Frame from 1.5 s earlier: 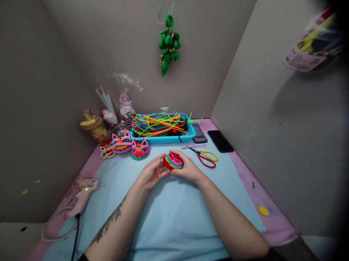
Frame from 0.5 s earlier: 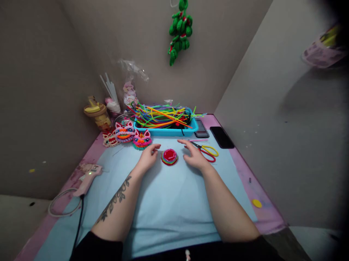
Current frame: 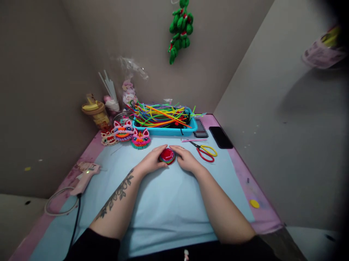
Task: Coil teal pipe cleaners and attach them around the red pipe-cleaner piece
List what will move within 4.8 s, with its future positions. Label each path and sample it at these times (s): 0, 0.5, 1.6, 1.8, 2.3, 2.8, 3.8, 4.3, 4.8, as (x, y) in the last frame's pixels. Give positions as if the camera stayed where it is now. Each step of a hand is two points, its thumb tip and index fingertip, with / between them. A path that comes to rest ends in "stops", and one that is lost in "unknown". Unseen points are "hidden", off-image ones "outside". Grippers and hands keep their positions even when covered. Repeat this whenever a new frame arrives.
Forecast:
round red pipe-cleaner piece with colored rings: (168, 156) (167, 156) (167, 153) (165, 153) (162, 151) stops
left hand: (168, 167)/(169, 147) (168, 166)/(168, 147) (168, 164)/(167, 142) (166, 163)/(165, 141) (161, 163)/(161, 141) (159, 153)/(158, 140) (150, 144)/(152, 141) (154, 145)/(154, 138) unknown
right hand: (180, 158)/(168, 148) (179, 161)/(167, 150) (179, 156)/(173, 142) (178, 155)/(174, 141) (178, 158)/(170, 146) (173, 156)/(169, 146) (164, 160)/(167, 142) (183, 145)/(183, 149) (123, 110)/(122, 114)

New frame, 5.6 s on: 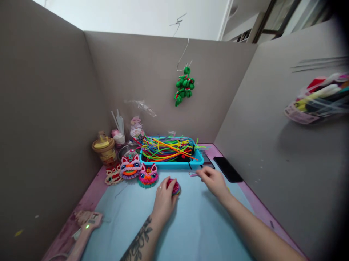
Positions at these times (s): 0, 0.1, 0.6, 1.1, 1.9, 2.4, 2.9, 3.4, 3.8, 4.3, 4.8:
bunch of multicolored pipe cleaners: (168, 149) (168, 149) (165, 150) (165, 149) (167, 141) (166, 141) (166, 144) stops
left hand: (176, 198)/(177, 180) (177, 198)/(176, 179) (174, 192)/(174, 180) (175, 193)/(178, 183) (173, 191)/(177, 185) stops
right hand: (196, 170)/(197, 174) (183, 160)/(184, 161) (165, 158)/(162, 143) (166, 161)/(157, 143) (175, 144)/(171, 140) (175, 142)/(170, 138) unknown

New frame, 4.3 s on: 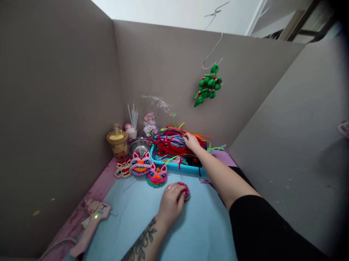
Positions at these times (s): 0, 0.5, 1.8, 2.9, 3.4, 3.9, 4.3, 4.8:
bunch of multicolored pipe cleaners: (176, 143) (176, 144) (180, 146) (180, 146) (180, 146) (180, 146) (180, 144) (181, 148)
pink pipe cleaner: hidden hidden (188, 181) (192, 147) (187, 152) (178, 156) (177, 155) hidden
left hand: (184, 193)/(188, 190) (184, 194)/(188, 191) (175, 183)/(172, 177) (182, 194)/(178, 180) (184, 196)/(185, 189) (184, 197)/(186, 193) (185, 198)/(188, 197) (186, 198)/(189, 198)
right hand: (183, 139)/(183, 137) (188, 142)/(189, 143) (209, 191)/(208, 193) (215, 159)/(212, 160) (204, 155)/(203, 156) (182, 157)/(183, 156) (187, 144)/(184, 136) (190, 159)/(183, 152)

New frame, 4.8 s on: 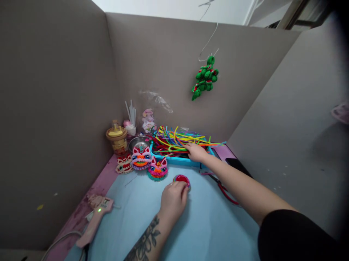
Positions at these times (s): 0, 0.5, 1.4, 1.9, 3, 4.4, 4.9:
bunch of multicolored pipe cleaners: (180, 143) (179, 143) (180, 138) (182, 134) (178, 142) (180, 140) (181, 139)
left hand: (186, 189)/(189, 188) (186, 189)/(189, 189) (186, 189)/(188, 189) (186, 189)/(189, 188) (186, 189)/(189, 189) (164, 144)/(167, 143) (163, 131)/(165, 130)
right hand: (189, 152)/(183, 146) (186, 152)/(182, 143) (189, 138)/(184, 136) (191, 139)/(189, 136) (179, 143)/(177, 135) (186, 137)/(187, 132) (185, 137)/(186, 131)

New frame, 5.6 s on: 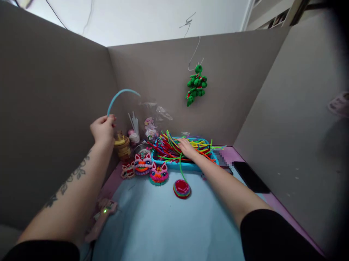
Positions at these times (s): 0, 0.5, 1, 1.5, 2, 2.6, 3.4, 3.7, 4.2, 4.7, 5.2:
teal pipe cleaner: (119, 93) (158, 144) (161, 150) (152, 145) (140, 145) (150, 138) (190, 169) (199, 190) (185, 173) (151, 206) (152, 204)
left hand: (114, 117)/(115, 119) (148, 173)/(148, 172) (150, 173)/(151, 172) (144, 172)/(144, 172) (140, 172)/(139, 172) (146, 173)/(145, 173) (172, 187)/(175, 191) (179, 202)/(177, 206) (172, 193)/(171, 177) (187, 196)/(187, 192) (184, 192)/(184, 188)
right hand: (179, 146)/(176, 140) (186, 150)/(183, 148) (191, 144)/(188, 139) (199, 145)/(200, 147) (176, 154)/(174, 143) (190, 150)/(193, 147) (184, 171)/(181, 157) (219, 185)/(217, 186) (222, 185)/(219, 185) (202, 191)/(198, 193) (225, 180)/(220, 174)

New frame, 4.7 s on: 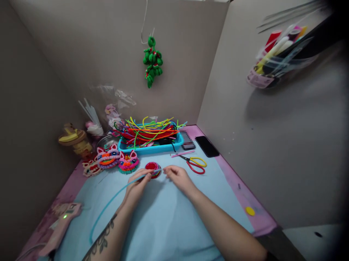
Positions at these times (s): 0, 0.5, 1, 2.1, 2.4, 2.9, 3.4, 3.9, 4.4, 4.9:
teal pipe cleaner: (115, 196) (116, 194) (112, 195) (114, 189) (118, 188) (121, 187) (122, 193) (128, 203) (120, 199) (121, 197)
thin translucent white stick: (183, 153) (183, 153) (179, 153) (149, 166) (153, 171) (158, 168) (152, 166) (150, 168) (145, 170) (148, 170)
left hand: (153, 176)/(152, 173) (150, 174)/(150, 170) (145, 171)/(148, 169) (140, 170)/(143, 166) (147, 173)/(149, 169) (151, 174)/(153, 171) (156, 175)/(155, 173) (160, 177)/(157, 176) (154, 175)/(147, 176) (153, 174)/(147, 174)
right hand: (167, 168)/(165, 171) (188, 154)/(185, 151) (185, 154)/(185, 154) (159, 169)/(160, 169) (161, 172)/(161, 168) (163, 169)/(163, 168) (159, 173)/(161, 172) (161, 172)/(158, 173) (160, 177)/(152, 174) (158, 178)/(157, 177)

